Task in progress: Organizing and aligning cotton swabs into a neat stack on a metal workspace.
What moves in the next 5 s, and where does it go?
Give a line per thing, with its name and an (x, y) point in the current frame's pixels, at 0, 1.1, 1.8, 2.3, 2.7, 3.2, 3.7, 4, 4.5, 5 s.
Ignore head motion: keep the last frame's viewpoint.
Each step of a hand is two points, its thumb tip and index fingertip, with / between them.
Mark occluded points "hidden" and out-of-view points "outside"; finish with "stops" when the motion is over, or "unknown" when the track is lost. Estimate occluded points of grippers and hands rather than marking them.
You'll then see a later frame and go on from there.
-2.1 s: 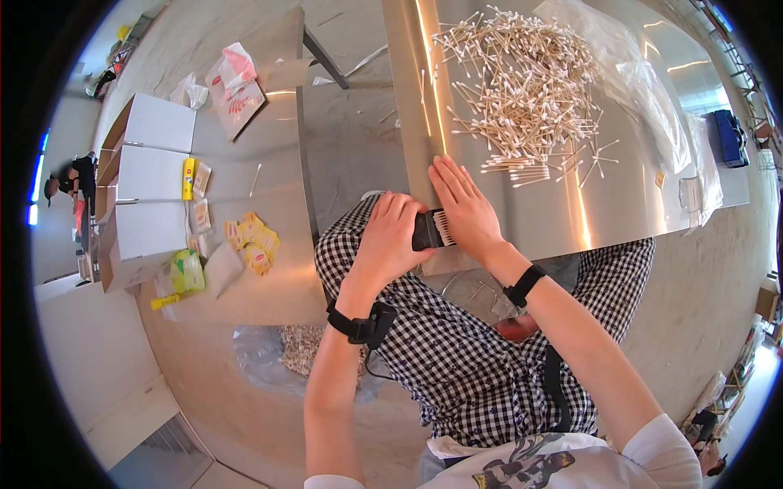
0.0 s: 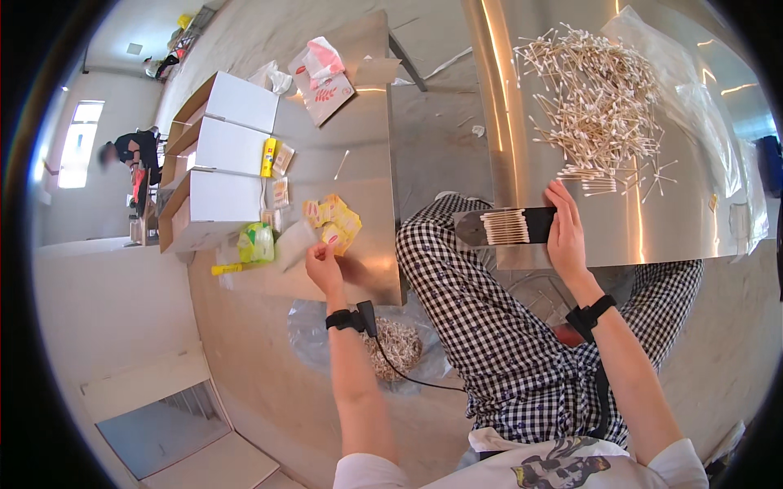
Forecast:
small yellow label card: (332, 237) (492, 260) (528, 224) (513, 225) (504, 225) stops
loose bunch of cotton swabs: (597, 183) (597, 183) (597, 183) (597, 183) (597, 183) (597, 183) (597, 183) (597, 183) (597, 183) (577, 179)
left hand: (333, 244)/(319, 242) (479, 261)/(481, 243) (487, 217)/(461, 192) (487, 221)/(475, 204) (488, 222)/(478, 206) (491, 223)/(479, 208) (474, 204)/(473, 204) (469, 200)/(464, 204) (473, 198)/(466, 194) (547, 208)/(546, 182)
right hand: (559, 216)/(548, 190) (536, 239)/(536, 219) (525, 221)/(535, 224) (515, 221)/(531, 219) (506, 224)/(522, 225) (539, 201)/(533, 187) (528, 203)/(522, 185) (530, 204)/(524, 185) (540, 201)/(527, 185) (586, 206)/(587, 176)

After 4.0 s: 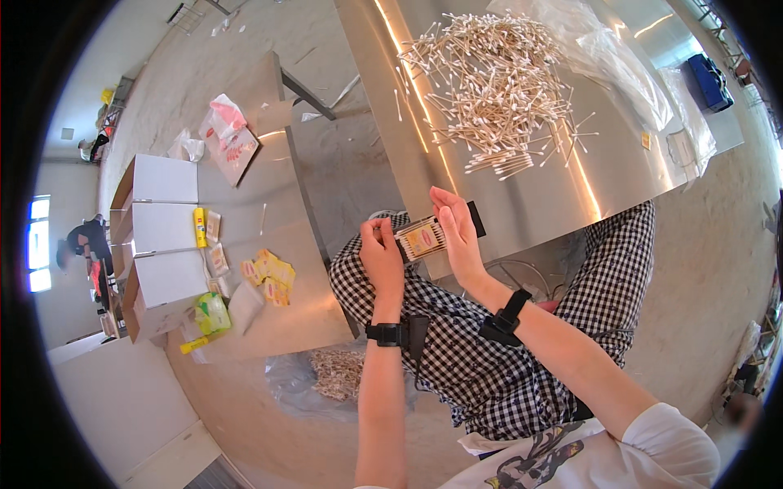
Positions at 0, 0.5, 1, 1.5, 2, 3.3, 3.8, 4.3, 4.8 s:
loose bunch of cotton swabs: (513, 164) (513, 164) (491, 166) (503, 183) (502, 195) (493, 191) (490, 194) (500, 196) (519, 192)
left hand: (386, 220)/(385, 224) (389, 218)/(382, 215) (463, 205)/(455, 180) (486, 190)/(490, 173) (491, 211)/(490, 186) (478, 184)/(472, 180) (655, 264)/(653, 228) (465, 226)/(456, 195) (507, 210)/(512, 168)
right hand: (443, 208)/(435, 189) (453, 202)/(439, 188) (508, 189)/(500, 159) (515, 205)/(510, 175) (514, 207)/(512, 178) (513, 206)/(513, 190) (491, 208)/(494, 183) (508, 208)/(503, 174) (526, 203)/(529, 164)

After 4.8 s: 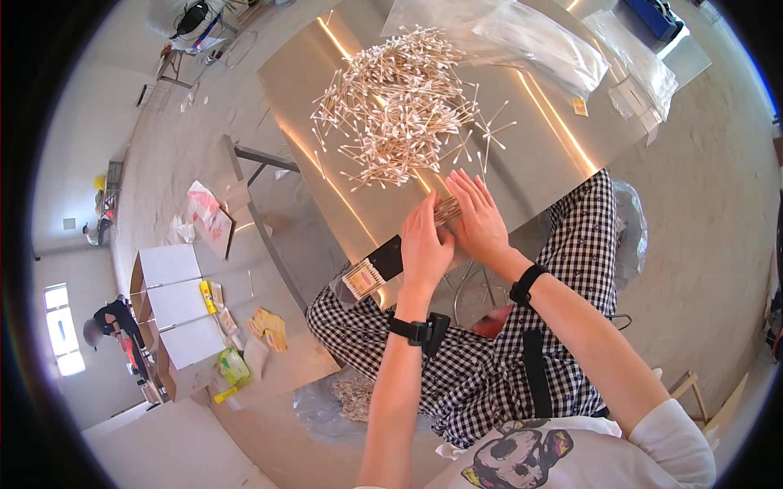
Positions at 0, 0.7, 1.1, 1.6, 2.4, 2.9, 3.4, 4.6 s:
loose bunch of cotton swabs: (445, 210) (430, 222) (422, 225) (416, 224) (446, 220) (428, 229) (432, 221) (443, 217)
left hand: (442, 229)/(433, 190) (420, 237)/(417, 227) (414, 241)/(410, 231) (405, 239)/(401, 229) (434, 237)/(432, 224) (420, 245)/(409, 226) (417, 238)/(415, 228) (433, 225)/(430, 207)
right hand: (461, 217)/(448, 180) (467, 205)/(459, 204) (468, 199)/(464, 197) (468, 202)/(464, 198) (463, 210)/(455, 205) (449, 228)/(441, 217) (457, 222)/(445, 210) (463, 208)/(457, 198)

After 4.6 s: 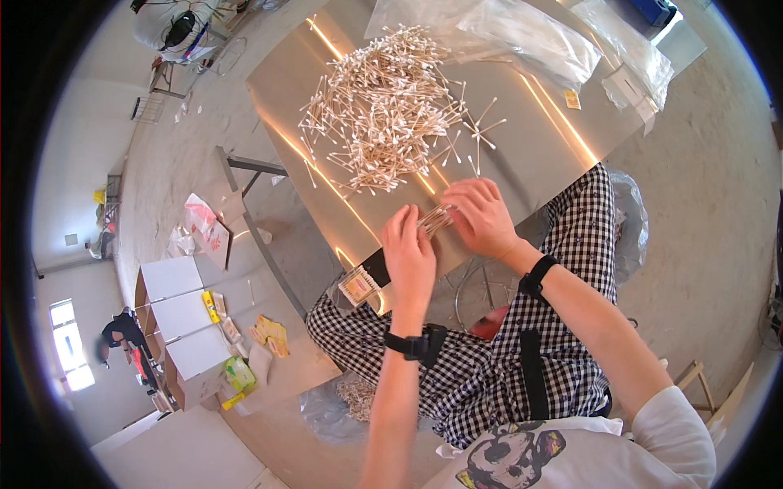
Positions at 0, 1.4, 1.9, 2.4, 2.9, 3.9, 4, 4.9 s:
left hand: (425, 229)/(421, 210) (454, 225)/(415, 202) (448, 229)/(423, 206) (441, 241)/(427, 209) (437, 238)/(417, 203) stops
right hand: (455, 211)/(448, 201) (444, 147)/(464, 136) (487, 161)/(481, 150) (464, 174)/(458, 170) (454, 200)/(443, 189) (452, 201)/(445, 201) (459, 193)/(452, 191) (452, 202)/(444, 199)

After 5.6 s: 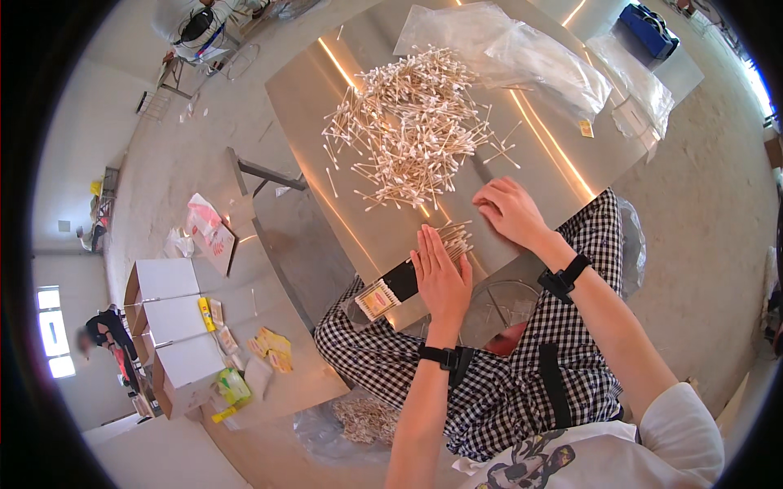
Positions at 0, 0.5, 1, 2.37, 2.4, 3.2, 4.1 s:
left hand: (462, 255)/(430, 228) (461, 263)/(424, 236) (472, 237)/(424, 208) (475, 243)/(432, 212) (474, 241)/(432, 210) (458, 250)/(427, 220) unknown
right hand: (486, 205)/(484, 203) (453, 227)/(447, 230) (484, 215)/(477, 213) (476, 219)/(469, 216) (475, 219)/(469, 216) (519, 245)/(516, 242) (482, 217)/(483, 214)

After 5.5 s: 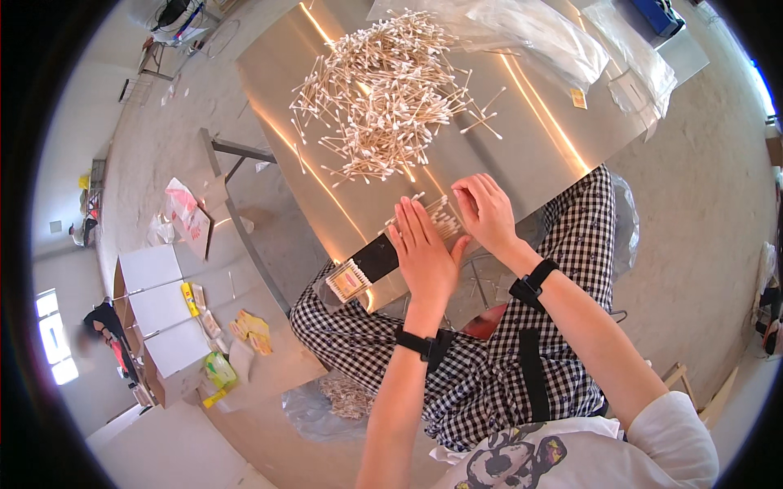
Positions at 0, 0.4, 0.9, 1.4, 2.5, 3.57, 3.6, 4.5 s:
loose bunch of cotton swabs: hidden (433, 215) (427, 222) (427, 222) (415, 222) (431, 216) (424, 219) (435, 223)
right hand: (459, 192)/(459, 189) (460, 193)/(461, 189) (448, 181)/(440, 166) (463, 184)/(447, 167) (427, 215)/(427, 210) (458, 205)/(443, 194) (467, 204)/(452, 193) (608, 221)/(607, 201)

